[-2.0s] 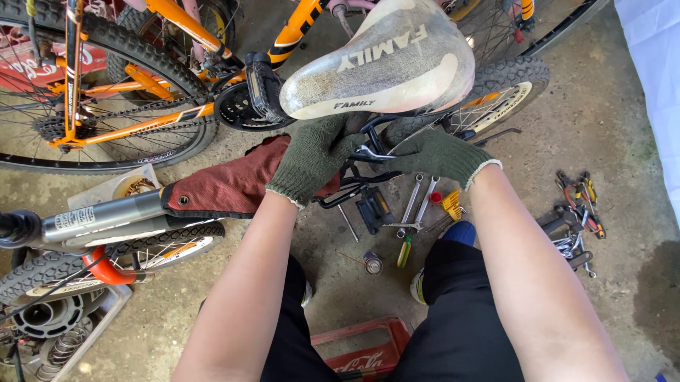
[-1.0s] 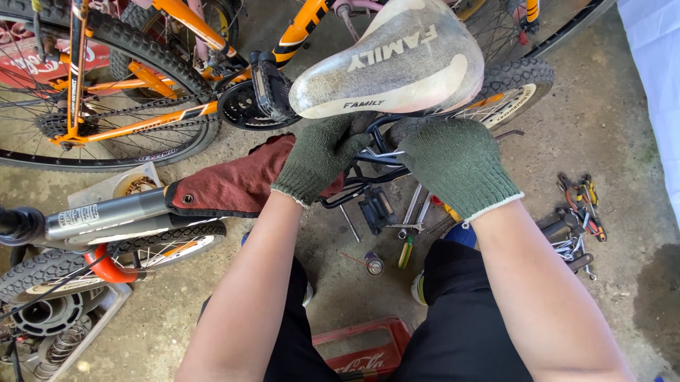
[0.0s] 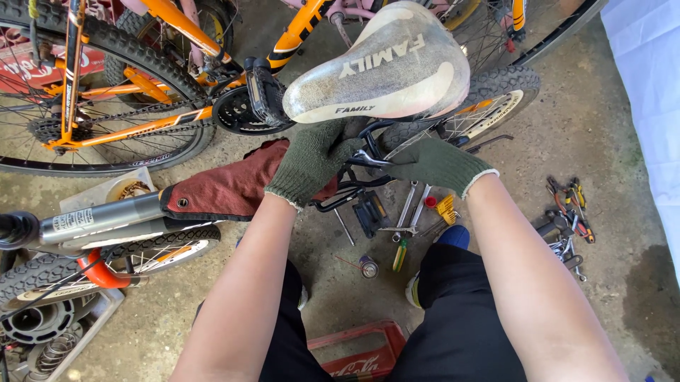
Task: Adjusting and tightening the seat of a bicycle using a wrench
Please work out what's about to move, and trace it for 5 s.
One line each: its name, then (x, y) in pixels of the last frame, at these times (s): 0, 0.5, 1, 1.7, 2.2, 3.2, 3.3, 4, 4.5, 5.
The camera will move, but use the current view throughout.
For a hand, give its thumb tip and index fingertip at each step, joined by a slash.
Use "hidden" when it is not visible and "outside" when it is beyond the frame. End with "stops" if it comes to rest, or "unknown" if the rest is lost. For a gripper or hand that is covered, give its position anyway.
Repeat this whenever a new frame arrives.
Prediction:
silver offset ring wrench: (376, 161) (386, 163) (386, 160) (380, 160) (375, 159) (386, 171) (384, 168) (380, 159) (378, 158) (378, 170)
right hand: (393, 174)/(387, 170) (404, 170)/(407, 160) (412, 162)/(414, 154) (395, 168)/(389, 155) (375, 167)/(367, 150) (406, 173)/(404, 169) (408, 172)/(404, 167) (390, 163)/(396, 137) (404, 162)/(394, 153) (399, 178)/(396, 171)

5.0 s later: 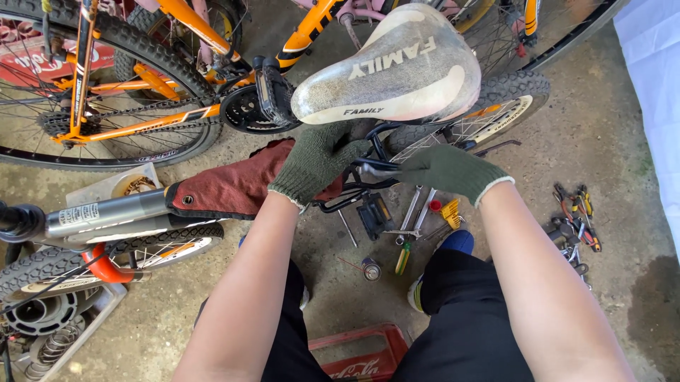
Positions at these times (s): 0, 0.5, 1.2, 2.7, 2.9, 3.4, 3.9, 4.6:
silver offset ring wrench: (385, 172) (390, 165) (385, 162) (383, 160) (388, 176) (390, 163) stops
right hand: (405, 181)/(403, 174) (410, 173)/(413, 162) (399, 174)/(400, 154) (402, 165)/(398, 157) (409, 172)/(406, 166) (413, 165)/(416, 146) (420, 164)/(423, 151) (409, 153)/(419, 143)

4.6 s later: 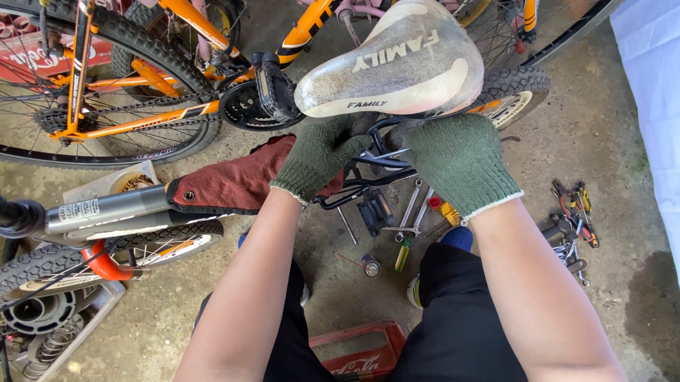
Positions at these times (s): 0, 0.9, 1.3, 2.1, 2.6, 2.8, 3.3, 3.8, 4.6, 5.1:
silver offset ring wrench: (389, 155) (390, 150) (382, 153) (384, 156) (381, 155) (381, 154) (380, 152) (384, 170) (390, 153) (385, 147)
right hand: (408, 149)/(418, 139) (403, 155)/(414, 148) (395, 157)/(396, 147) (401, 160)/(408, 154) (405, 152)/(413, 147) (401, 141)/(413, 137) (393, 157)/(388, 146) (402, 176)/(402, 167) (416, 148)/(420, 135) (404, 143)/(403, 131)

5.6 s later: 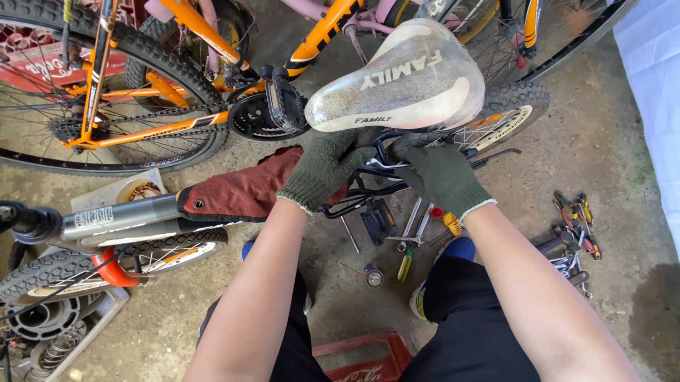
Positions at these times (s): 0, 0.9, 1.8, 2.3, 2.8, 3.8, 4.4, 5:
right hand: (397, 171)/(404, 157) (409, 163)/(417, 156) (406, 156)/(411, 152) (384, 168)/(389, 154) (381, 172)/(396, 165) (406, 155)/(411, 157) (392, 170)/(391, 153) (386, 173)/(394, 160)

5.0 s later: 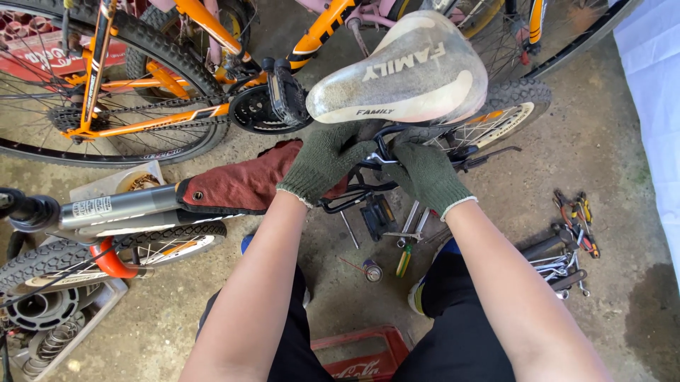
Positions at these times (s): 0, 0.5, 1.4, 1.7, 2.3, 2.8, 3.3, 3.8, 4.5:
silver offset ring wrench: (386, 160) (392, 168) (406, 151) (402, 153) (395, 161) (393, 167) (389, 166) (388, 159) (390, 157)
right hand: (387, 168)/(396, 155) (410, 177)/(419, 170) (425, 146)/(439, 126) (424, 149)/(432, 132) (401, 167)/(413, 153) (395, 179)/(402, 164) (406, 171)/(406, 160) (409, 153)/(411, 146) (385, 162)/(399, 150)

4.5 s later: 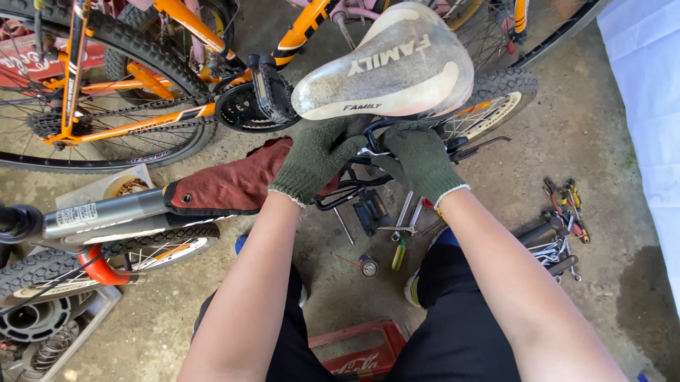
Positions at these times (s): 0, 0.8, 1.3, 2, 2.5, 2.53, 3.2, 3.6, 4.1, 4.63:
silver offset ring wrench: (377, 154) (375, 161) (372, 156) (371, 158) (369, 156) (370, 155) (363, 155) stops
right hand: (372, 159)/(386, 147) (391, 166)/(399, 160) (398, 143)/(402, 144) (399, 151)/(400, 155) (394, 145)/(399, 151) (395, 144)/(400, 151) (381, 154)/(394, 158) (379, 158)/(385, 157) (383, 158)/(391, 157) (380, 147)/(382, 149)

